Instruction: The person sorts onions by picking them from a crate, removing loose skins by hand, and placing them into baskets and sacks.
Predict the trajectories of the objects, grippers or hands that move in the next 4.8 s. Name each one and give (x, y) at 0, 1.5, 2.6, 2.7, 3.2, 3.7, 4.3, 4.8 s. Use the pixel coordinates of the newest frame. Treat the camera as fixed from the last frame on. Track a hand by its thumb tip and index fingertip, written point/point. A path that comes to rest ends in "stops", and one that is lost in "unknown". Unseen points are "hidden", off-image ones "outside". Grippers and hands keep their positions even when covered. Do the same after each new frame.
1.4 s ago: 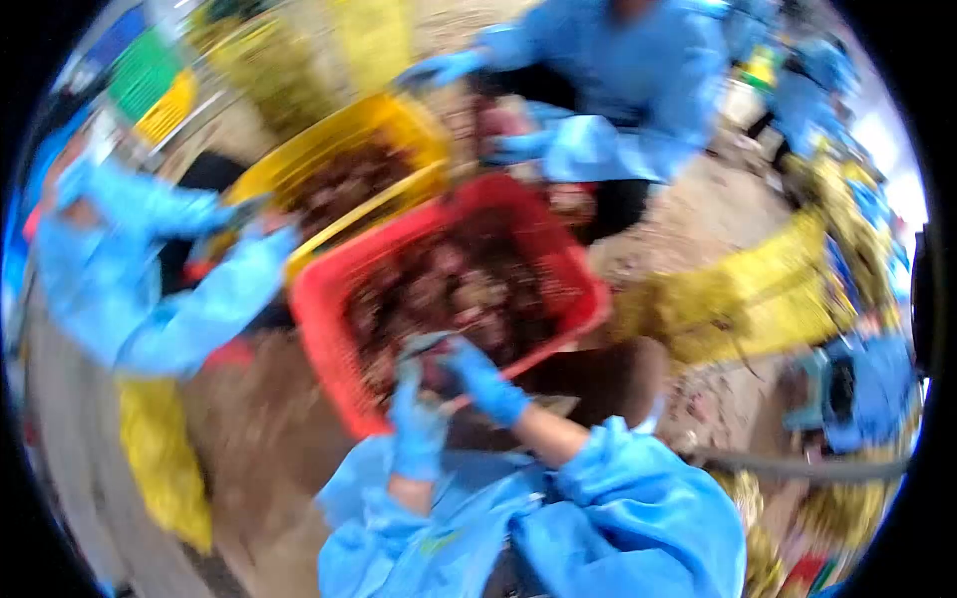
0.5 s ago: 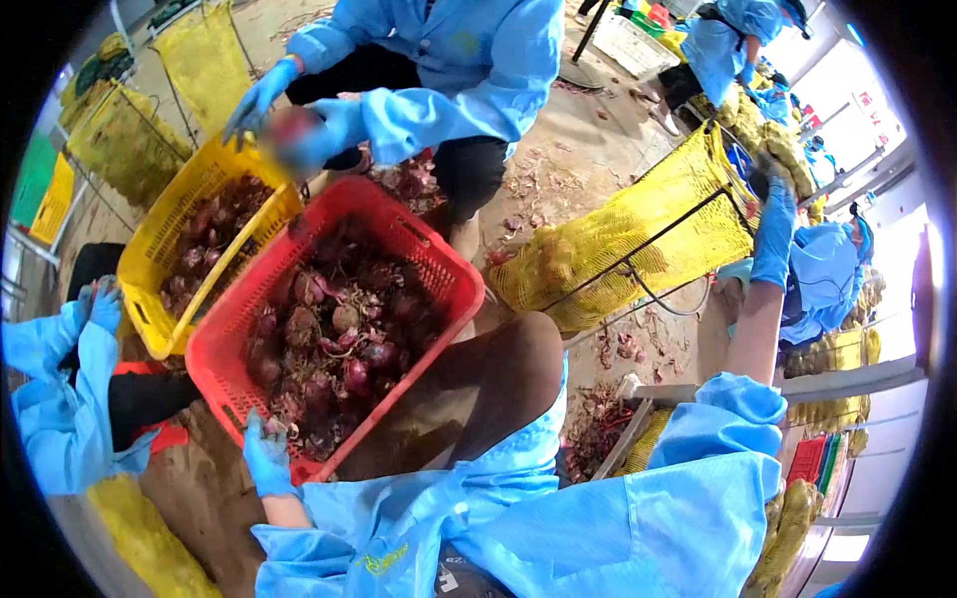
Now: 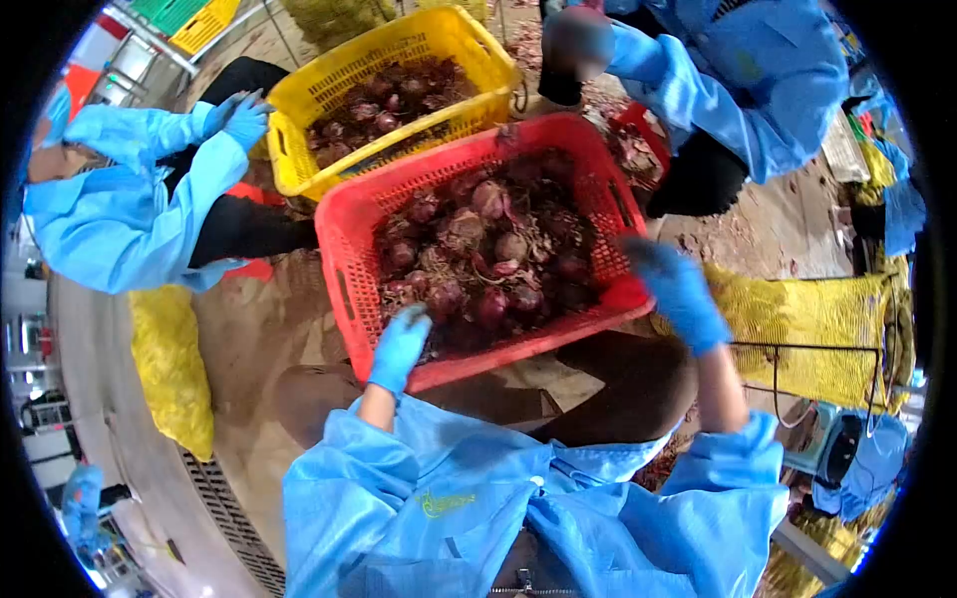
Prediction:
red onion: hidden (439, 314) (405, 347) (393, 338) (402, 309) (765, 298) hidden hidden
red onion: hidden (487, 193) (438, 296) (407, 210) hidden hidden hidden hidden
left hand: (425, 319)/(421, 308) (420, 299)/(434, 292) (379, 314)/(401, 306) (361, 317)/(384, 308) (383, 327)/(389, 303) (383, 319)/(389, 300) (390, 322)/(398, 309) (411, 332)/(413, 324)
right hand: (641, 267)/(630, 245) (473, 206)/(504, 179) (457, 261)/(443, 264) (441, 184)/(409, 192) (401, 338)/(401, 279) (778, 333)/(773, 287) (903, 341)/(901, 318) (522, 321)/(513, 308)

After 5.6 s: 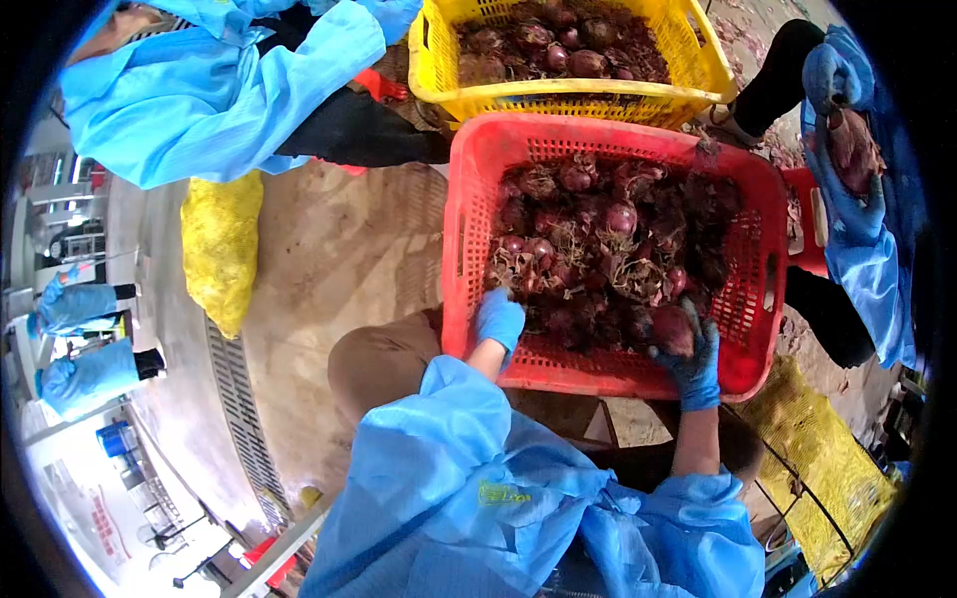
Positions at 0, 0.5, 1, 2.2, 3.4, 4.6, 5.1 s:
red onion: (671, 329) (690, 342) (620, 349) hidden hidden hidden hidden
red onion: (510, 250) (513, 249) (556, 330) (855, 512) hidden hidden hidden
red onion: hidden hidden hidden hidden (548, 339) (628, 376) hidden
red onion: hidden hidden hidden hidden (680, 282) (684, 360) hidden
left hand: (512, 311)/(504, 295) (511, 287)/(507, 256) (535, 300)/(568, 299) (592, 322)/(595, 292) (537, 305)/(557, 309) (609, 404)/(627, 347) (552, 339)/(555, 291)
right hand: (698, 327)/(687, 300) (691, 342)/(691, 325) (612, 354)/(625, 322) unknown

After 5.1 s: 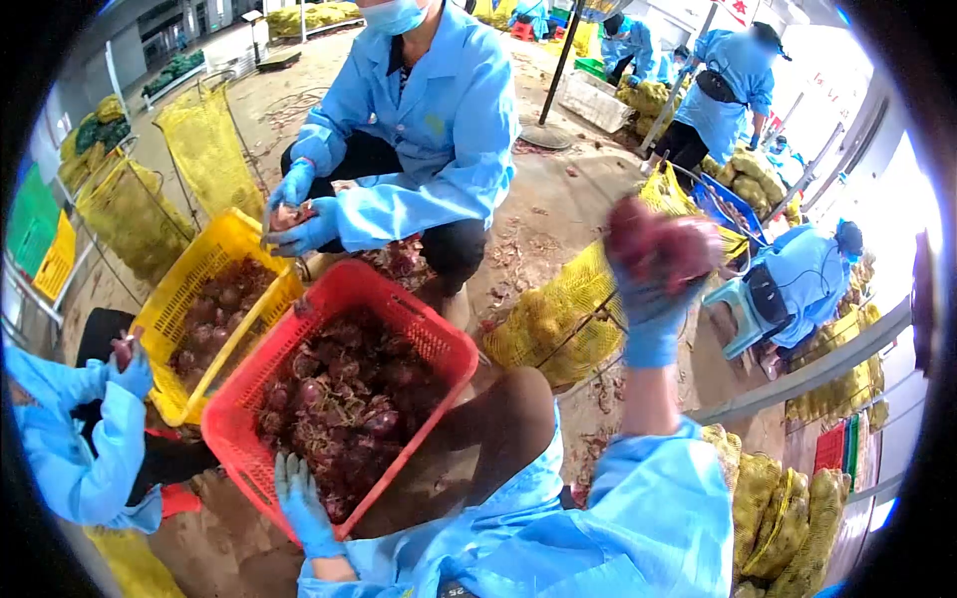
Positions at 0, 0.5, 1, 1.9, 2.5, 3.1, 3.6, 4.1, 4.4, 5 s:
red onion: hidden hidden (404, 375) (316, 447) (281, 507) (351, 407) hidden hidden hidden hidden
left hand: (295, 477)/(280, 456) (289, 479)/(282, 465) (347, 500)/(338, 491) (297, 462)/(314, 440) (307, 515)/(254, 484) (294, 486)/(257, 455) (274, 486)/(260, 479) (306, 483)/(292, 480) (322, 470)/(298, 461) (247, 358)/(237, 333)
right hand: (712, 262)/(682, 229) (706, 187)/(715, 174) (412, 378)/(410, 366) (333, 465)/(308, 424) (318, 537)/(272, 468) (391, 406)/(352, 377) (727, 194)/(731, 189) (404, 383)/(392, 366) (382, 438)/(385, 428) (366, 477)/(367, 469)

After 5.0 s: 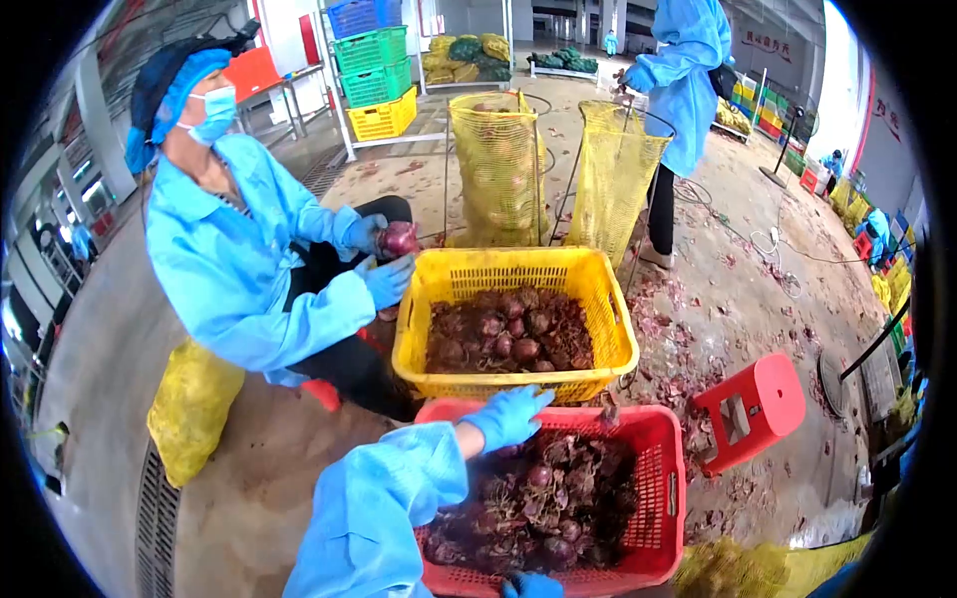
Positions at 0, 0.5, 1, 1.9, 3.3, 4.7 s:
left hand: (540, 421)/(549, 391) (365, 415)/(378, 394) (204, 440)/(216, 446) (144, 390)/(158, 404) (165, 366)/(178, 388) (446, 505)/(453, 491)
right hand: (514, 583)/(518, 574) (580, 521)/(573, 511) (516, 549)/(512, 531) (373, 410)/(375, 396) outside outside

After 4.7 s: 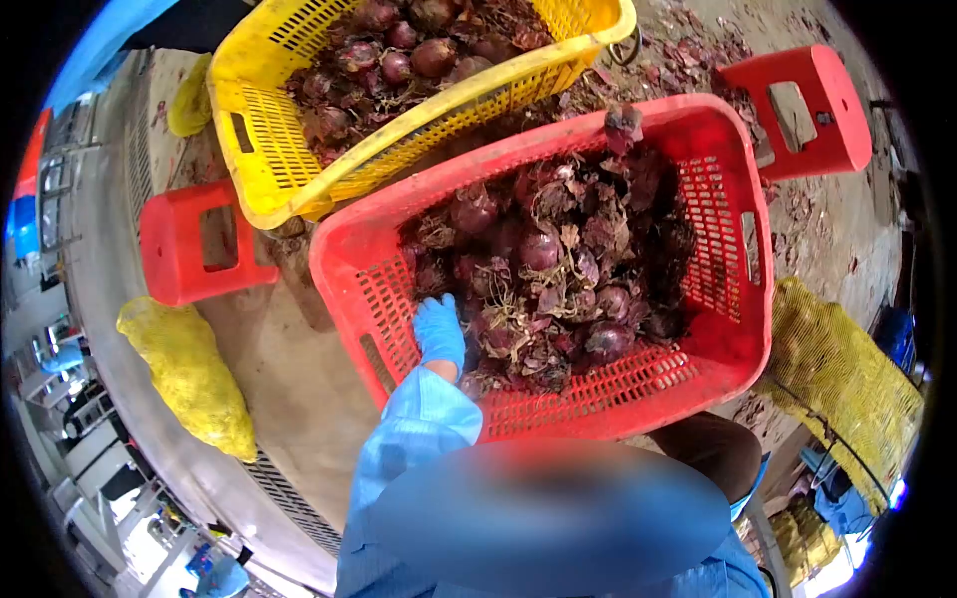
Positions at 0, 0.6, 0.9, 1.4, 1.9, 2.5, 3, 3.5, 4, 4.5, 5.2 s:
red onion: (434, 281) (496, 396) (550, 423) (599, 512) hidden hidden hidden hidden hidden hidden hidden
red onion: hidden hidden hidden hidden hidden hidden (525, 348) (472, 339) (522, 421) (503, 448) (478, 82)
left hand: (444, 323)/(441, 299) (519, 405)/(482, 362) (502, 429)/(555, 402) (553, 547)/(587, 483) (482, 428)/(480, 381) (478, 410)/(461, 386) (505, 429)/(494, 421) (501, 427)/(490, 409) (549, 456)/(493, 428) (469, 462)/(482, 428) (434, 437)/(383, 424)
right hand: (546, 490)/(554, 484) (569, 435)/(576, 428) (609, 464)/(611, 444) (585, 529)/(605, 493) unknown

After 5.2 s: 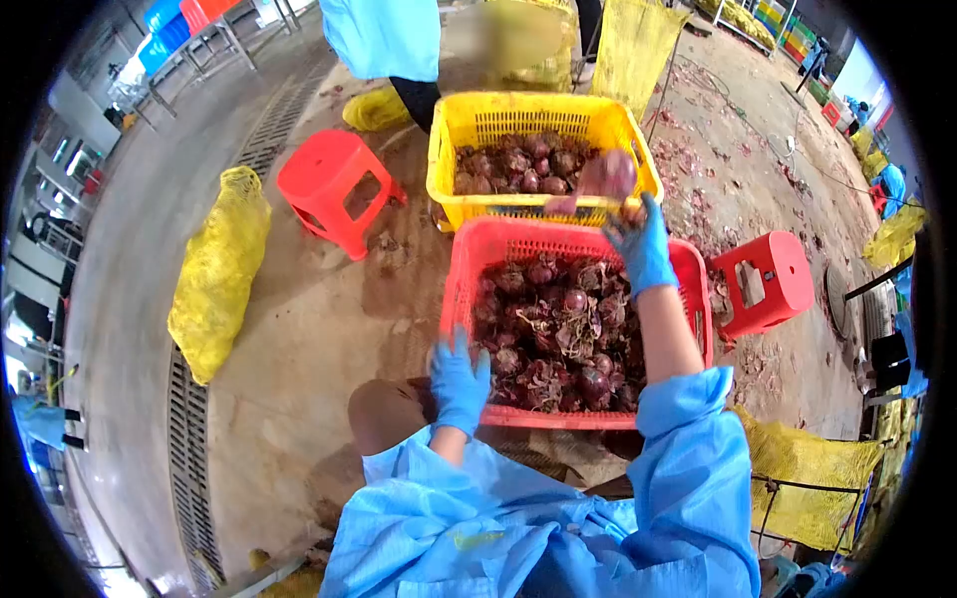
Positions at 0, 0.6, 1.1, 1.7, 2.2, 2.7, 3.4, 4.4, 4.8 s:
red onion: hidden (569, 296) (560, 327) (525, 347) (466, 262) (458, 260) (447, 251) (489, 287) (535, 330)
red onion: hidden hidden hidden hidden (581, 271) (586, 246) hidden hidden hidden
red onion: hidden (542, 270) (542, 270) (542, 270) (542, 270) (542, 270) (529, 273) (558, 295) (576, 323)
left hand: (484, 354)/(457, 326) (461, 321)/(429, 297) (484, 314)/(449, 287) (516, 326)/(529, 333) (436, 241)/(462, 241) (426, 242)/(449, 240) (413, 236)/(443, 232) (464, 245)/(505, 267) (532, 322)/(537, 307)
right hand: (645, 195)/(631, 194) (563, 309)/(575, 279) (554, 353)/(570, 309) (536, 360)/(530, 321) (574, 281)/(588, 260) (580, 263)/(596, 226) (538, 288)/(542, 260) (591, 286)/(546, 289) (608, 327)/(549, 308)

